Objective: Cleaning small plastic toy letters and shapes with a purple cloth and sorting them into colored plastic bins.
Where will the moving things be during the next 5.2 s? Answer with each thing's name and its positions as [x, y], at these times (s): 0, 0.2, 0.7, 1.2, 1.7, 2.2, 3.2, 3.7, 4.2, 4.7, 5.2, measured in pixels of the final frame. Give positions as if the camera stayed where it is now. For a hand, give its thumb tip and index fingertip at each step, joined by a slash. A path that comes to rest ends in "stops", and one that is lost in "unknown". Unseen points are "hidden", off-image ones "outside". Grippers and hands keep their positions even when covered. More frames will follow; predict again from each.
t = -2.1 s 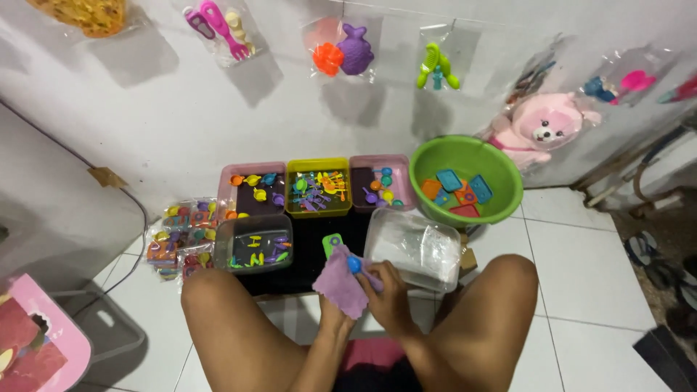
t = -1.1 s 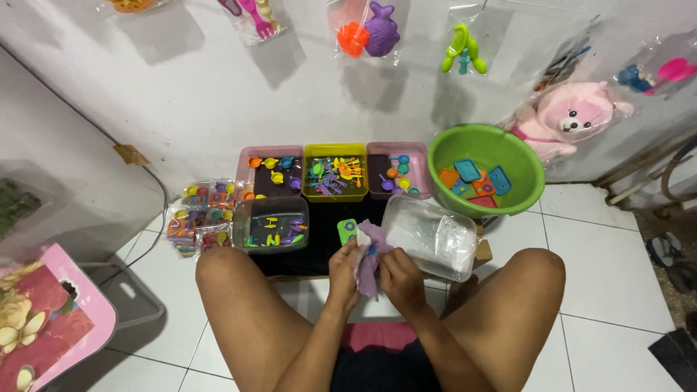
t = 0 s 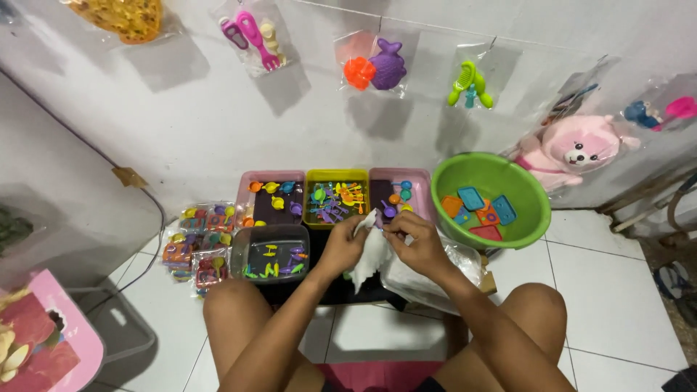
purple and white cloth: [370, 250] [371, 243] [380, 238] [378, 248] [380, 246] [376, 242] [380, 250] [389, 258] [385, 235] [355, 229] [285, 208]
small blue toy pan: hidden hidden hidden hidden hidden hidden [374, 215] [395, 224] [408, 223] [371, 252] [359, 241]
left hand: [366, 232]/[375, 221] [372, 233]/[376, 219] [366, 232]/[379, 220] [364, 233]/[377, 228] [371, 238]/[371, 222] [360, 239]/[371, 225] [373, 230]/[376, 237] [392, 244]/[393, 251] [376, 241]/[385, 230] [347, 226]/[354, 221] [323, 222]/[330, 217]
right hand: [387, 232]/[386, 235] [385, 231]/[387, 230] [391, 238]/[389, 235] [388, 243]/[385, 238] [386, 266]/[380, 255] [391, 258]/[382, 244] [396, 259]/[386, 241] [393, 235]/[392, 233] [407, 228]/[406, 226] [370, 255]/[370, 251] [364, 246]/[366, 240]

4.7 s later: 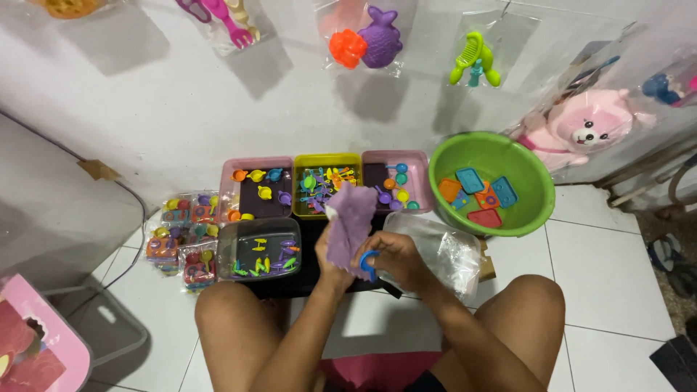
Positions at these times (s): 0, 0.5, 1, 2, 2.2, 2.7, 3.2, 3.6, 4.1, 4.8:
purple and white cloth: [350, 226] [270, 207] [239, 208] [209, 207] [228, 201] [352, 230] [380, 249] [383, 249] [380, 248] [371, 243]
small blue toy pan: [368, 261] [354, 235] [336, 230] [336, 230] [336, 230] hidden hidden hidden hidden hidden
small lime green toy pot: [309, 182] [309, 182] [309, 182] [314, 178] [319, 172] [366, 225] [386, 236] [383, 231] [385, 232] [368, 221]
left hand: [340, 224]/[347, 218] [314, 222]/[321, 215] [233, 266]/[240, 258] [270, 213]/[275, 205] [286, 209]/[291, 200] [353, 222]/[357, 214] [376, 231]/[373, 222] [370, 229]/[370, 222] [371, 230]/[371, 222] [361, 223]/[360, 216]
right hand: [366, 261]/[367, 255] [359, 239]/[361, 232] [329, 203]/[329, 201] [303, 183]/[315, 175] [309, 181]/[319, 165] [360, 232]/[352, 212] [378, 250]/[380, 220] [374, 247]/[381, 221] [377, 243]/[383, 221] [379, 241]/[396, 215]

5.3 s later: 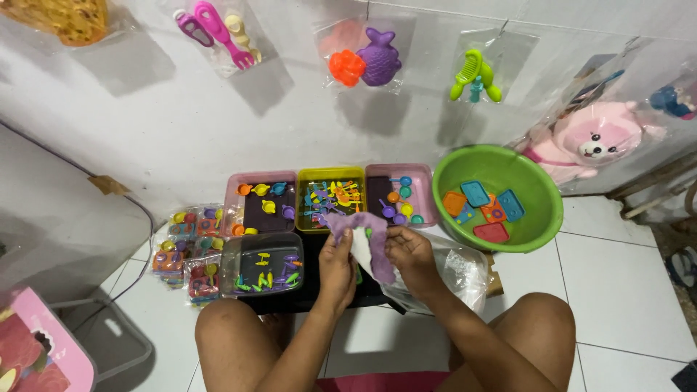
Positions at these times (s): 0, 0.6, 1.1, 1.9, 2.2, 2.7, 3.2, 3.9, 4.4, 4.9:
purple and white cloth: [365, 242] [379, 246] [380, 246] [377, 244] [382, 240] [376, 253] [361, 252] [365, 244] [372, 249] [366, 246]
left hand: [350, 230]/[352, 224] [376, 253]/[374, 229] [377, 259]/[372, 238] [377, 247]/[361, 220] [377, 252]/[380, 231] [370, 248]/[365, 233] [352, 228]/[362, 251] [356, 236]/[365, 248] [365, 242]/[370, 243] [358, 239]/[367, 243]
right hand: [385, 250]/[382, 236] [381, 244]/[389, 229] [382, 244]/[390, 230] [389, 237]/[394, 229] [384, 243]/[392, 229] [382, 243]/[382, 234] [363, 261]/[360, 242] [369, 256]/[375, 232] [380, 248]/[381, 227] [374, 248]/[372, 237]

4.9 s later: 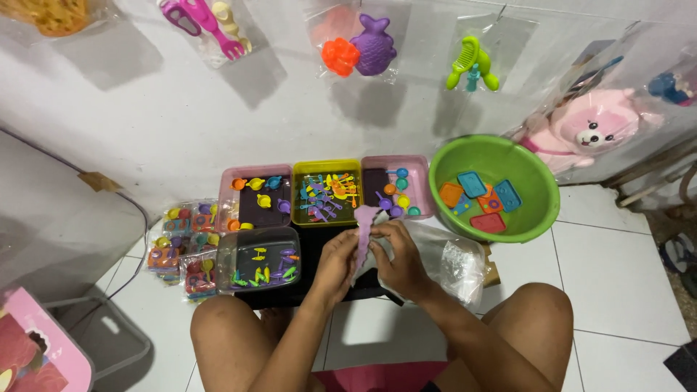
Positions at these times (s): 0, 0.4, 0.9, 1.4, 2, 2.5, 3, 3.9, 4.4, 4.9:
purple and white cloth: [364, 240] [359, 235] [366, 238] [369, 232] [372, 237] [371, 236] [376, 242] [374, 245] [366, 241] [382, 235]
small lime green toy pot: hidden hidden [361, 233] [365, 230] [368, 240] [368, 237] [368, 234] [369, 233] [365, 237] [348, 219]
left hand: [355, 233]/[364, 237] [352, 226]/[364, 238] [363, 241]/[360, 229] [370, 243]/[359, 223] [375, 251]/[372, 231] [373, 249]/[367, 230] [378, 248]/[373, 230] [372, 247]/[370, 226] [360, 229]/[361, 225] [347, 224]/[339, 221]
right hand: [372, 241]/[369, 230] [366, 244]/[361, 237] [373, 242]/[375, 228] [382, 235]/[381, 222] [384, 233]/[383, 223] [378, 237]/[381, 223] [378, 240]/[382, 223] [382, 230]/[381, 223] [373, 246]/[373, 224] [392, 241]/[392, 218]

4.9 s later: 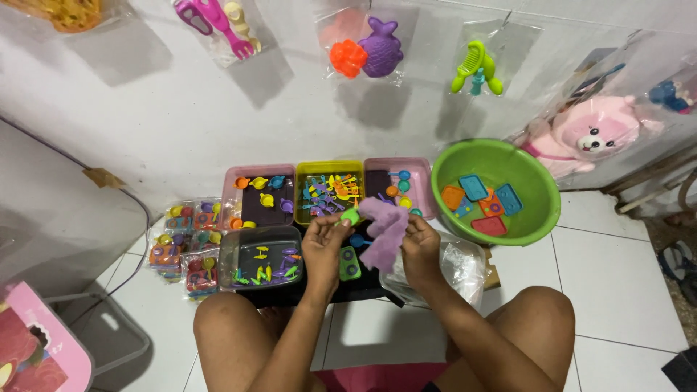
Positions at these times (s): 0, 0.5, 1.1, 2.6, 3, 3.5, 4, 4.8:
purple and white cloth: [383, 233] [371, 247] [372, 242] [382, 245] [397, 227] [386, 210] [383, 225] [376, 240]
small lime green toy pot: [350, 217] [367, 229] [373, 223] hidden [393, 205] [366, 217] [375, 226] [362, 237]
left hand: [348, 222]/[341, 218] [377, 244]/[367, 220] [373, 247]/[371, 224] [381, 248]/[376, 226] [392, 227]/[395, 195] [374, 227]/[369, 203] [376, 235]/[378, 217] [362, 216]/[366, 227]
right hand: [393, 240]/[394, 216] [380, 239]/[374, 225] [380, 230]/[377, 221] [384, 222]/[382, 220] [403, 212]/[404, 204] [385, 241]/[380, 222] [383, 245]/[387, 211] [377, 240]/[370, 227]

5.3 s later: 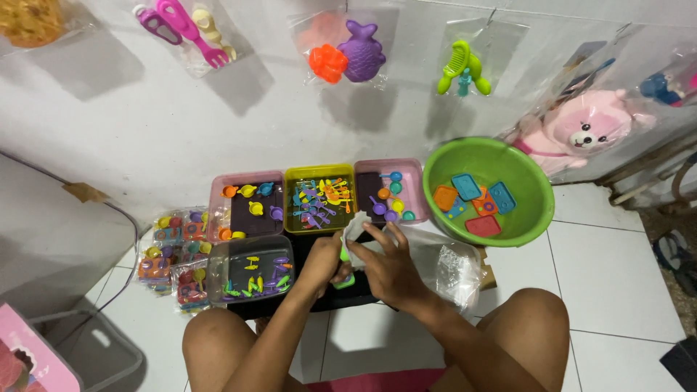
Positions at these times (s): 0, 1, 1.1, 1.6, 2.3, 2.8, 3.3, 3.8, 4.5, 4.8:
purple and white cloth: [355, 232] [354, 239] [357, 237] [378, 238] [423, 226] [383, 257] [332, 240] [240, 219] [238, 222] [246, 218]
small lime green toy pot: [344, 254] hidden hidden [367, 234] [331, 251] [313, 260] stops
tiny purple toy utensil: hidden hidden hidden hidden hidden hidden hidden hidden [324, 213] [335, 202]
left hand: [344, 232]/[352, 254] [347, 237]/[353, 240] [350, 236]/[354, 236] [371, 247]/[366, 220] [320, 259]/[318, 249] [362, 258]/[364, 245] [327, 248]/[327, 237] [281, 235]/[282, 227] [277, 231]/[280, 225] [283, 224]/[289, 220]
right hand: [368, 256]/[351, 242] [368, 253]/[353, 230] [370, 250]/[357, 231] [382, 240]/[374, 219] [445, 201]/[439, 184] [406, 252]/[387, 202] [373, 205]/[371, 194] [334, 219]/[332, 218] [330, 217]/[329, 211] [342, 212]/[343, 205]

